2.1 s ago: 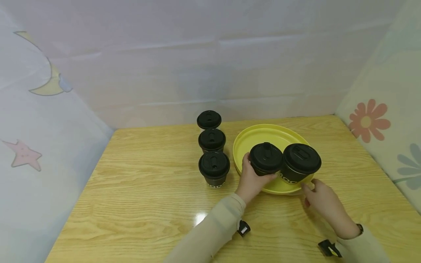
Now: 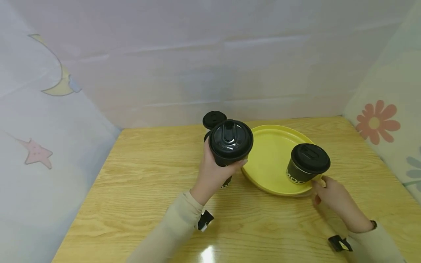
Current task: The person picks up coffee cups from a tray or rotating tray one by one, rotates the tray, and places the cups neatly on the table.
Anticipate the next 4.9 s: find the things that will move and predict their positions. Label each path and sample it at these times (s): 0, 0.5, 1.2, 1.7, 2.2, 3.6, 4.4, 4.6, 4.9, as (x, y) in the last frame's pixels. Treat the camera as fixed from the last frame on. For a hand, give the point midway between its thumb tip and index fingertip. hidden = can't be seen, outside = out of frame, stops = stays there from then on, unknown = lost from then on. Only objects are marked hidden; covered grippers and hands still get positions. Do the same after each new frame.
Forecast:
black lidded coffee cup: (230, 145) (214, 141) (195, 137) (185, 137) (179, 142) (181, 145) (183, 142) stops
left hand: (239, 145) (221, 140) (202, 135) (193, 136) (185, 140) (186, 144) (187, 140) stops

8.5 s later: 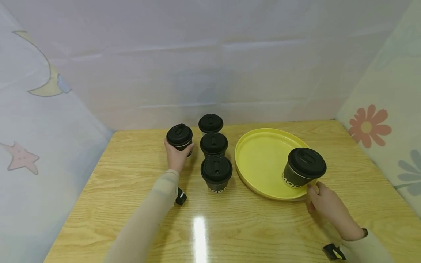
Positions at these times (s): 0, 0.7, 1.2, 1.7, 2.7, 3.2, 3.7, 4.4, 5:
left hand: (182, 139) (184, 140) (184, 139) (184, 139) (184, 137) (183, 137) (181, 137) (184, 133) (184, 130)

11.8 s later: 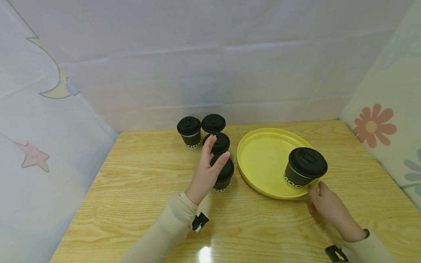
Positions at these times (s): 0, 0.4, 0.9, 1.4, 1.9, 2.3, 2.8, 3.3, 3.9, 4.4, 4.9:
black lidded coffee cup: (305, 168) (305, 168) (305, 168) (305, 168) (305, 168) (305, 168) (305, 168) (302, 171) (296, 173) (294, 172) (289, 172)
left hand: (224, 141) (232, 141) (245, 149) (251, 153) (256, 157) (260, 159) (267, 160) (273, 162) (276, 166) (278, 171) (278, 173)
right hand: (320, 184) (320, 184) (321, 184) (320, 189) (321, 187) (320, 187) (324, 180) (320, 185) (323, 184) (324, 188) (319, 192)

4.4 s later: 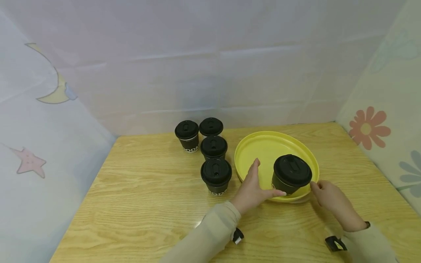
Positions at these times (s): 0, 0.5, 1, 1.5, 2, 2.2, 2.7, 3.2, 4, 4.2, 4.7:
black lidded coffee cup: (291, 175) (286, 175) (283, 175) (276, 173) (273, 173) (270, 171) (266, 169) (267, 167) (271, 161) (270, 161) (264, 162)
left hand: (275, 174) (275, 175) (277, 176) (272, 176) (270, 174) (269, 173) (265, 169) (269, 165) (277, 161) (277, 161) (272, 161)
right hand: (321, 190) (316, 194) (320, 192) (316, 195) (316, 193) (314, 196) (309, 201) (307, 203) stops

